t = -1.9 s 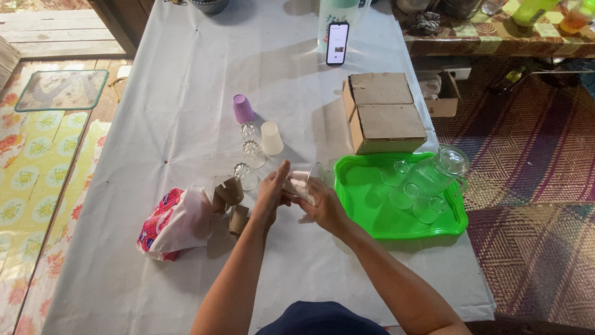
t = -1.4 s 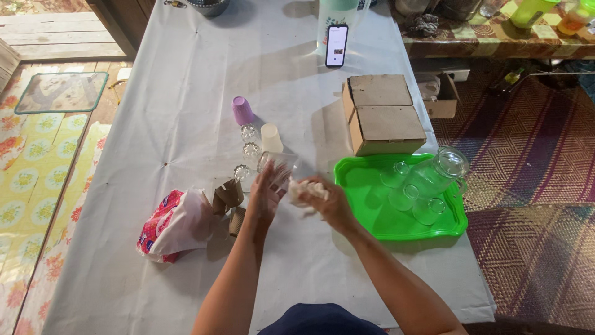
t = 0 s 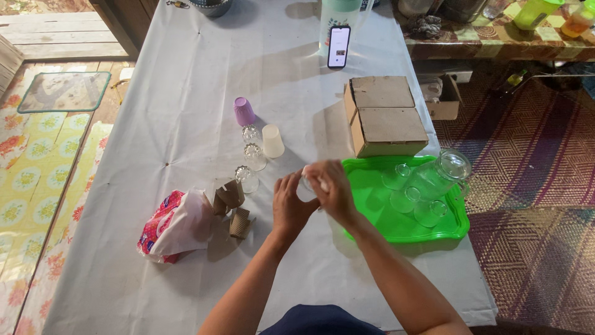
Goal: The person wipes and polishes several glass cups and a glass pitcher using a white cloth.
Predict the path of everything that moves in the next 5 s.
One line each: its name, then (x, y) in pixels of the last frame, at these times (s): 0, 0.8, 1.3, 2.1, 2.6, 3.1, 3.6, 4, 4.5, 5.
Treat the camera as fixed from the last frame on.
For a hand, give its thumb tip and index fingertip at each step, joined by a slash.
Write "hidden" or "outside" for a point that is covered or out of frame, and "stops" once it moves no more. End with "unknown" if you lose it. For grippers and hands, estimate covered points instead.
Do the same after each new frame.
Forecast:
white cloth: (314, 177) (334, 181) (316, 186) (309, 191) (316, 195) (315, 206) (300, 185) (288, 184) (292, 187) (326, 175)
smooth clear glass cup: (306, 186) (310, 185) (308, 182) (311, 183) (312, 189) (306, 205) (305, 178) (302, 177) (299, 176) (314, 180)
left hand: (317, 200)/(303, 168) (303, 182)/(304, 173) (299, 174)/(299, 177) (296, 169)/(295, 186) (305, 184)/(308, 179) (314, 186)/(317, 183) (290, 175)/(312, 181) (280, 172)/(304, 169) (276, 173)/(305, 176) (318, 176)/(299, 158)
right hand: (305, 180)/(308, 177) (334, 151)/(323, 153) (304, 193)/(297, 180) (304, 205)/(302, 181) (312, 197)/(305, 181) (310, 231)/(304, 206) (301, 202)/(299, 188) (296, 197)/(290, 188) (300, 200)/(298, 193) (332, 154)/(325, 163)

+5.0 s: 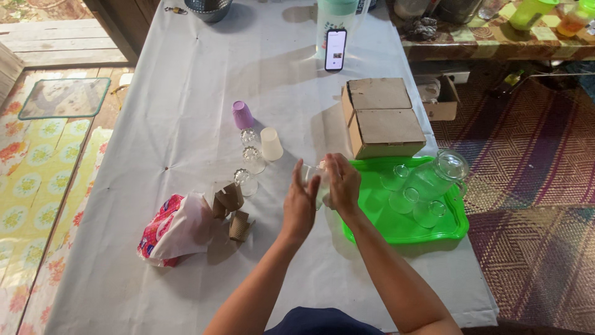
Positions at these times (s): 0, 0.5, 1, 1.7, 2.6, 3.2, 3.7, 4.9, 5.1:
white cloth: (324, 177) (342, 185) (323, 177) (332, 185) (318, 192) (352, 193) (401, 183) (374, 172) (389, 176)
smooth clear glass cup: (313, 181) (321, 191) (311, 178) (319, 181) (314, 191) (340, 200) (377, 189) (369, 179) (370, 179)
left hand: (317, 178)/(298, 160) (302, 177)/(328, 185) (307, 189)/(299, 169) (313, 189)/(311, 174) (323, 197)/(313, 174) (346, 214)/(337, 185) (345, 203)/(343, 177) (342, 199)/(340, 185) (348, 202)/(346, 189)
right hand: (331, 156)/(323, 165) (348, 150)/(338, 167) (341, 165)/(331, 163) (324, 194)/(318, 177) (312, 186)/(321, 185) (338, 210)/(343, 188) (385, 194)/(395, 178) (371, 183)/(376, 164) (383, 184)/(388, 168)

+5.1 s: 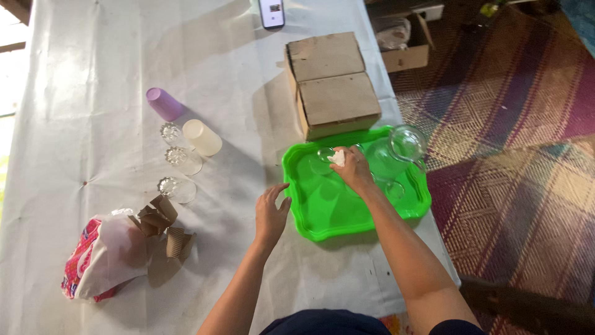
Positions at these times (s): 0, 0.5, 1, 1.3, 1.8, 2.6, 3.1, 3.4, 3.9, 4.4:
white cloth: (337, 157) (385, 183) (384, 188) (377, 197) (334, 184) (291, 179) (215, 199) (209, 194) (220, 189) (224, 220)
smooth clear glass cup: (390, 193) (382, 192) (382, 196) (374, 204) (330, 192) stops
fluted clear glass cup: (177, 189) (177, 189) (177, 189) (177, 189) (177, 189) (177, 189) (177, 189) (177, 192) (152, 192) (211, 220)
left hand: (289, 200)/(286, 185) (330, 208)/(330, 193) (342, 214)/(342, 199) (338, 211)/(336, 196) (307, 216)/(304, 201) (225, 219)/(219, 205) (177, 206)/(162, 183) (179, 204)/(173, 179) (165, 200)/(151, 179) (186, 221)/(196, 199)
right hand: (332, 167)/(336, 149) (380, 189)/(388, 176) (383, 196)/(390, 176) (379, 205)/(382, 187) (335, 195)/(334, 172) (289, 183)/(288, 170) (204, 188)/(209, 184) (215, 185)/(207, 182) (225, 181)/(227, 176) (239, 201)/(221, 209)

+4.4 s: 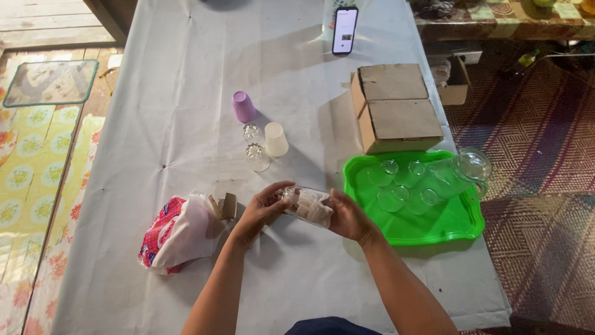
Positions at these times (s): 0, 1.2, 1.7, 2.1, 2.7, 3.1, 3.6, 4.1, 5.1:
white cloth: (314, 207) (330, 200) (330, 208) (331, 214) (321, 204) (320, 188) (337, 183) (348, 189) (347, 193)
fluted clear glass cup: (305, 204) (329, 199) (330, 206) (318, 206) (330, 193) (333, 191) (333, 197) (336, 197) (339, 200)
left hand: (290, 200)/(294, 183) (318, 205)/(312, 177) (314, 205)/(306, 179) (308, 197)/(304, 188) (343, 218)/(343, 207) (334, 208)/(335, 187) (348, 211)/(323, 183) (343, 204)/(329, 183) (331, 206)/(345, 202)
right hand: (333, 190)/(310, 196) (330, 220)/(322, 196) (331, 222)/(322, 193) (328, 228)/(326, 214) (313, 225)/(307, 209) (316, 217)/(309, 209) (340, 173)/(344, 184) (363, 169)/(354, 185) (364, 171)/(356, 182)

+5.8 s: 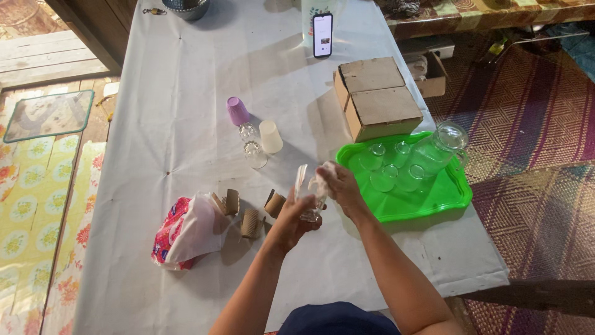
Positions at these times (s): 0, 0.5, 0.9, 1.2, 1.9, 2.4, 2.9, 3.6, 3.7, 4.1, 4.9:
white cloth: (324, 181) (314, 191) (315, 198) (346, 191) (366, 184) (359, 182) (366, 177) (367, 173) (352, 182) (351, 176) (414, 192)
fluted clear glass cup: (310, 193) (304, 196) (314, 203) (338, 201) (357, 192) (349, 188) (353, 180) (343, 191) (346, 199) (342, 197) (399, 192)
left hand: (311, 196)/(308, 179) (313, 217)/(293, 177) (323, 223)/(297, 180) (334, 204)/(337, 188) (376, 216)/(340, 178) (359, 203)/(325, 176) (360, 192)/(343, 172) (355, 204)/(336, 175) (361, 208)/(345, 180) (353, 209)/(339, 179) (395, 212)/(390, 176)
right hand: (324, 165)/(322, 173) (315, 172)/(312, 180) (305, 193)/(320, 192) (352, 165)/(348, 177) (363, 161)/(362, 178) (385, 159)/(359, 174) (366, 194)/(350, 176) (369, 162)/(361, 164) (345, 182)/(351, 178) (343, 174)/(353, 183) (396, 199)/(402, 181)

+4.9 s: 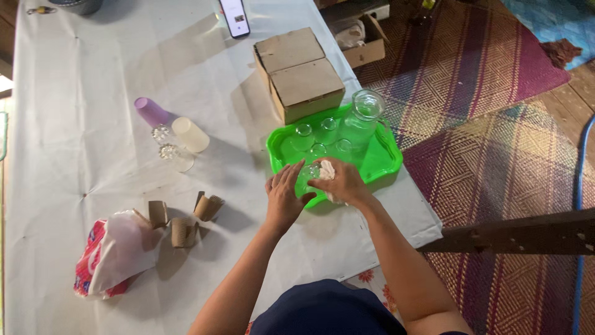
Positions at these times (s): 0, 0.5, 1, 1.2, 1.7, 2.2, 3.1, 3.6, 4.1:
white cloth: (327, 173) (380, 159) (380, 156) (378, 156) (378, 148) (284, 163) (202, 168) (216, 166) (210, 171)
fluted clear glass cup: (314, 176) (374, 157) (375, 154) (374, 154) (366, 159) stops
fluted clear glass cup: (176, 156) (176, 156) (176, 156) (176, 156) (176, 156) (176, 156) (180, 160) (184, 173) (193, 178)
left hand: (315, 196)/(301, 161) (330, 182)/(327, 162) (340, 173)/(338, 156) (337, 173)/(335, 156) (324, 175)/(320, 159) (241, 200)/(233, 186) (179, 172)/(167, 149) (172, 179)/(172, 162) (175, 192)/(162, 174)
right hand: (310, 184)/(317, 163) (367, 163)/(378, 145) (370, 158)/(380, 142) (369, 159)/(379, 143) (367, 155)/(377, 136) (270, 167)/(273, 152) (194, 171)/(195, 165) (217, 156)/(215, 154) (216, 162)/(219, 152)

